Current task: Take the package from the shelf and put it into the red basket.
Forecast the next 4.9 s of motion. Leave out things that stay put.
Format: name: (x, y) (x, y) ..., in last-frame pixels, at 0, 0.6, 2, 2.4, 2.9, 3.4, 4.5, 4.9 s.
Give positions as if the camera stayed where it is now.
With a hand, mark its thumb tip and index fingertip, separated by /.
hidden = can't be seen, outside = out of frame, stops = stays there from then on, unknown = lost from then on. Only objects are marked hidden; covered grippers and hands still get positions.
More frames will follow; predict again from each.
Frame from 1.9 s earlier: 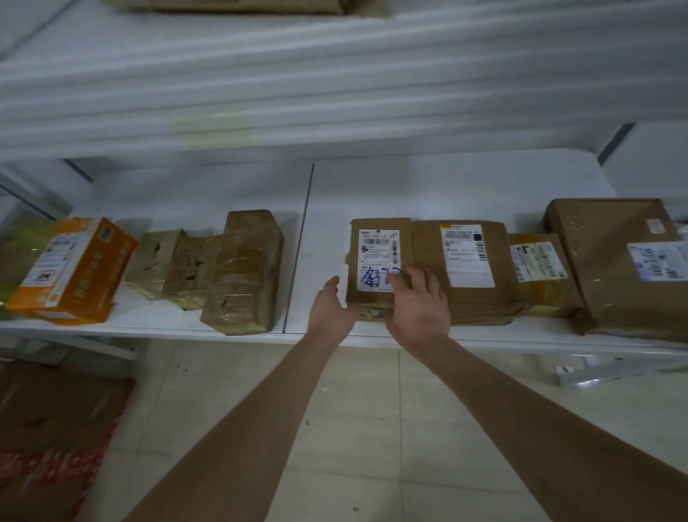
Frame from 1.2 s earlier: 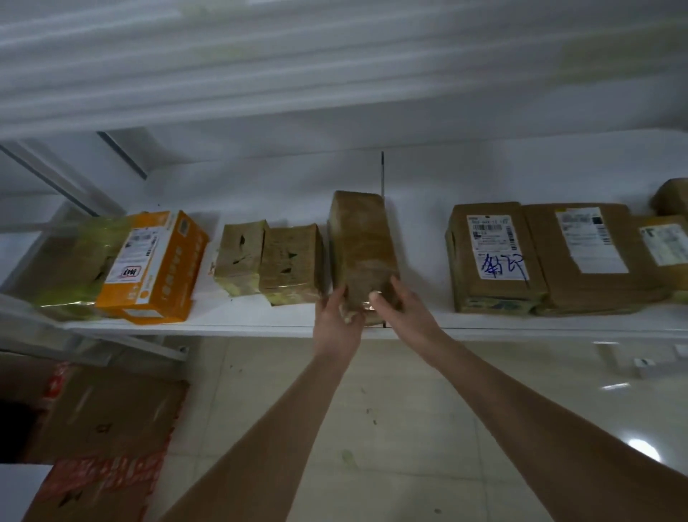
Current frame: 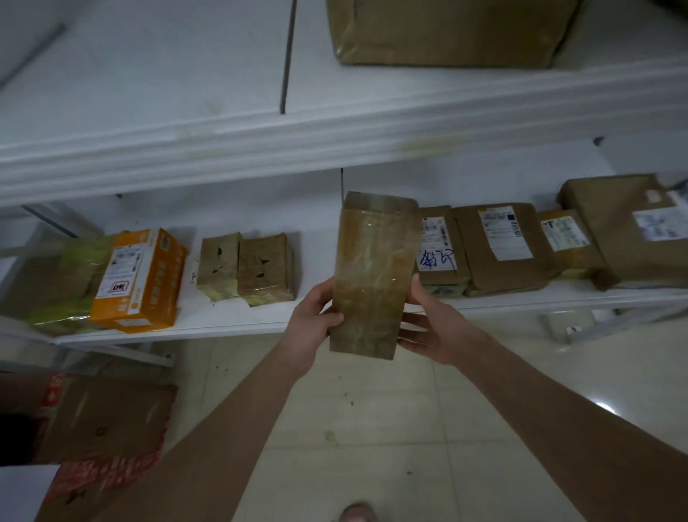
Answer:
long taped brown box: (374, 276) (392, 320) (413, 274) (377, 299) (383, 341) (388, 315) (198, 458) outside
left hand: (339, 320)/(346, 283) (350, 325)/(361, 279) (356, 322)/(361, 331) (331, 305)/(318, 298) (380, 333)/(369, 294) (370, 347)/(354, 301) (174, 520)/(147, 444) outside
right hand: (406, 278)/(391, 299) (421, 286)/(408, 281) (409, 282)/(403, 286) (407, 303)/(426, 293) (403, 323)/(403, 316) (407, 338)/(404, 295) (216, 482)/(220, 385) outside

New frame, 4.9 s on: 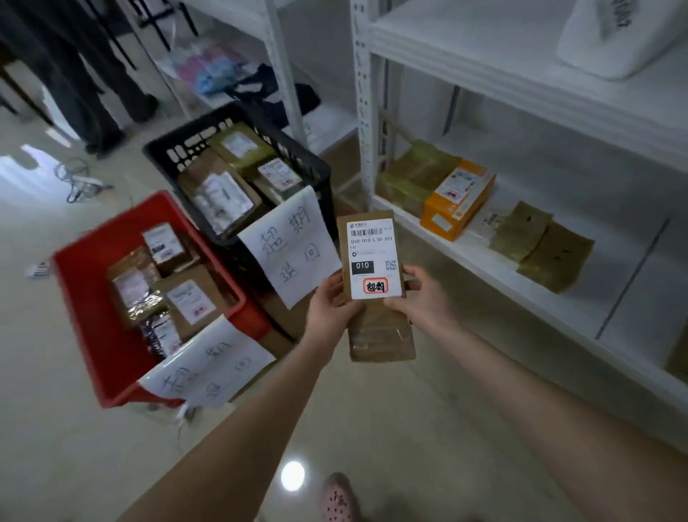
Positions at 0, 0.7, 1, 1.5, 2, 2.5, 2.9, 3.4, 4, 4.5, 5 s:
long taped brown box: (375, 286) (149, 287) (119, 280) (109, 280) stops
small brown cardboard box: (557, 257) (557, 257) (557, 257) (557, 257) (557, 257) (557, 257) (557, 257) (557, 257) (553, 262) (583, 304) (611, 320)
left hand: (364, 300)/(347, 277) (125, 287)/(114, 280) (103, 281)/(95, 281) (108, 289)/(100, 281) (161, 279)/(158, 254) (257, 290)/(267, 269) (419, 326)/(432, 294) (545, 309)/(549, 281) (541, 272)/(531, 263) (550, 292)/(571, 284) (608, 302)/(612, 293)
right hand: (380, 301)/(397, 268) (153, 284)/(156, 259) (131, 280)/(133, 259) (120, 283)/(125, 264) (166, 275)/(172, 253) (277, 295)/(286, 275) (450, 338)/(466, 315) (589, 327)/(614, 319) (563, 274)/(573, 274) (648, 313)/(614, 314) (670, 332)/(657, 322)

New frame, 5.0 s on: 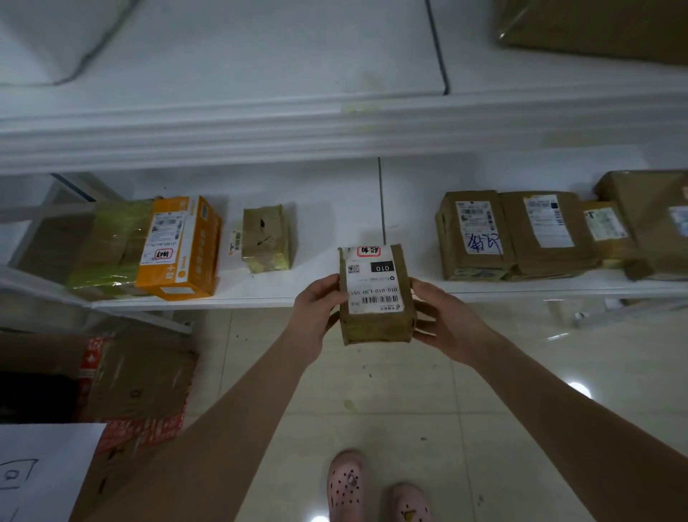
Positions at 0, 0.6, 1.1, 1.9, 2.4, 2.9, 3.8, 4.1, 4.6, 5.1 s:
small brown cardboard box: (375, 294) (402, 271) (395, 287) (367, 301) (213, 424) outside outside outside outside outside
left hand: (349, 296)/(350, 280) (407, 293)/(396, 300) (378, 279)/(339, 261) (354, 344)/(336, 287) (209, 466)/(178, 414) outside outside outside outside outside
right hand: (409, 290)/(398, 282) (396, 296)/(410, 285) (414, 299)/(420, 290) (383, 320)/(392, 281) (248, 429)/(245, 372) outside outside outside outside outside

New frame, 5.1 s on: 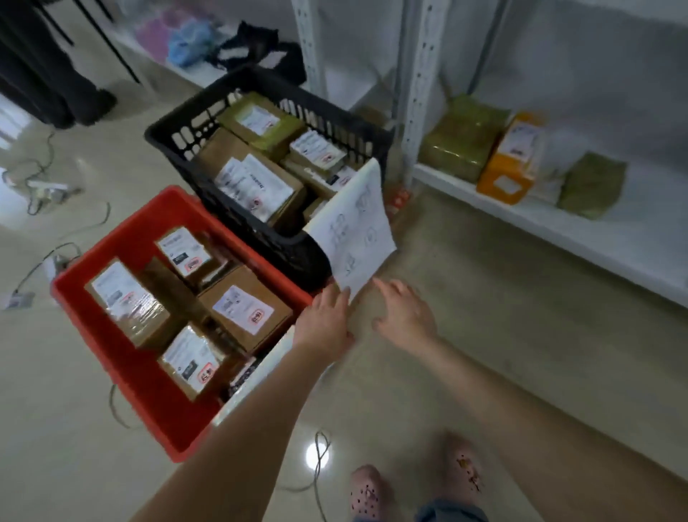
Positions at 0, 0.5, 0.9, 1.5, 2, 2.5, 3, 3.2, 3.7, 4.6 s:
small yellow-taped box: (592, 185) (592, 185) (592, 185) (601, 184) (648, 241) outside outside outside outside outside
left hand: (350, 330)/(345, 282) (597, 321)/(596, 271) (661, 276)/(658, 238) (628, 194)/(597, 183) (658, 232)/(645, 223) outside outside outside outside outside
right hand: (372, 316)/(374, 273) (622, 325)/(635, 287) outside (629, 208)/(629, 197) (684, 254)/(678, 245) outside outside outside outside outside

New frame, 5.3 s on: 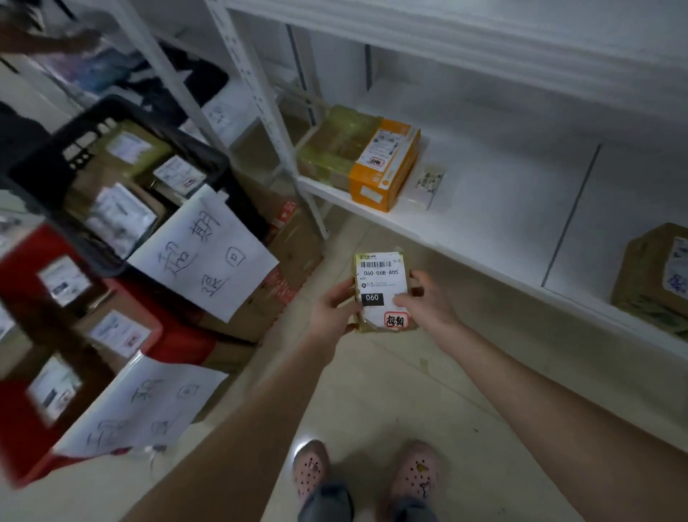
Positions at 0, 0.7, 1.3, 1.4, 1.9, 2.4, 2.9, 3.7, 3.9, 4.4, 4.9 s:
small yellow-taped box: (383, 290) (100, 354) (75, 329) (77, 325) (86, 324) stops
small flat white pouch: (426, 186) (426, 186) (426, 186) (426, 186) (426, 186) (426, 186) (426, 186) (426, 186) (426, 186) (456, 211) (479, 217)
left hand: (362, 308)/(360, 279) (54, 384)/(48, 361) (34, 345)/(37, 332) (41, 340)/(43, 324) (63, 337)/(50, 336) (99, 367)/(86, 324) (259, 322)/(255, 271) (412, 232)/(412, 203) (423, 213)/(421, 186) (440, 219)/(451, 205) (462, 224)/(474, 219)
right hand: (396, 298)/(402, 271) (95, 356)/(111, 324) (75, 331)/(79, 308) (79, 328)/(82, 304) (90, 329)/(94, 306) (114, 347)/(125, 309) (294, 322)/(318, 285) (436, 247)/(453, 222) (441, 233)/(453, 213) (462, 224)/(474, 220) (479, 233)/(477, 226)

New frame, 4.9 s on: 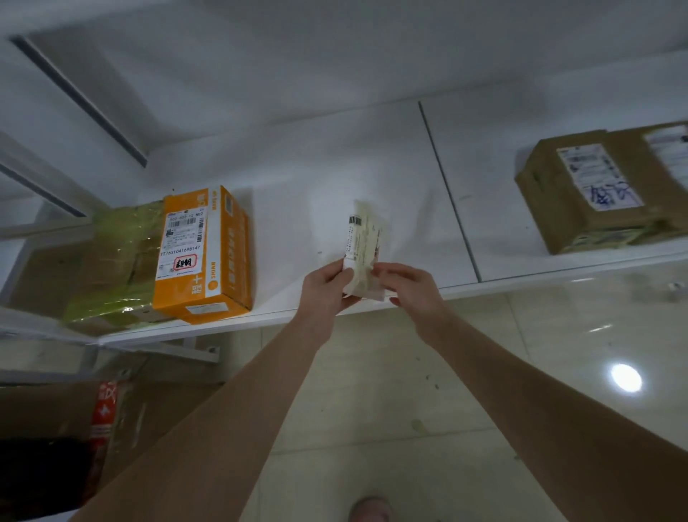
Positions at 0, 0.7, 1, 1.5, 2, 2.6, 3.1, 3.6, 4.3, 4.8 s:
small flat white pouch: (364, 251) (440, 230) (441, 232) (441, 232) (441, 232) (441, 232) (441, 232) (441, 232) hidden hidden
orange and white box: (203, 254) (203, 254) (203, 254) (223, 255) (341, 270) (358, 295) (324, 367) outside outside outside
left hand: (351, 276)/(361, 259) (413, 268)/(411, 243) (304, 256)/(297, 227) (214, 302)/(192, 284) (319, 313)/(302, 296) (336, 345)/(316, 323) (286, 437)/(271, 403) outside unknown
right hand: (379, 275)/(370, 266) (478, 256)/(474, 235) (368, 265)/(373, 242) (228, 301)/(240, 280) (360, 308)/(376, 284) (387, 351)/(394, 310) (345, 427)/(352, 366) outside unknown

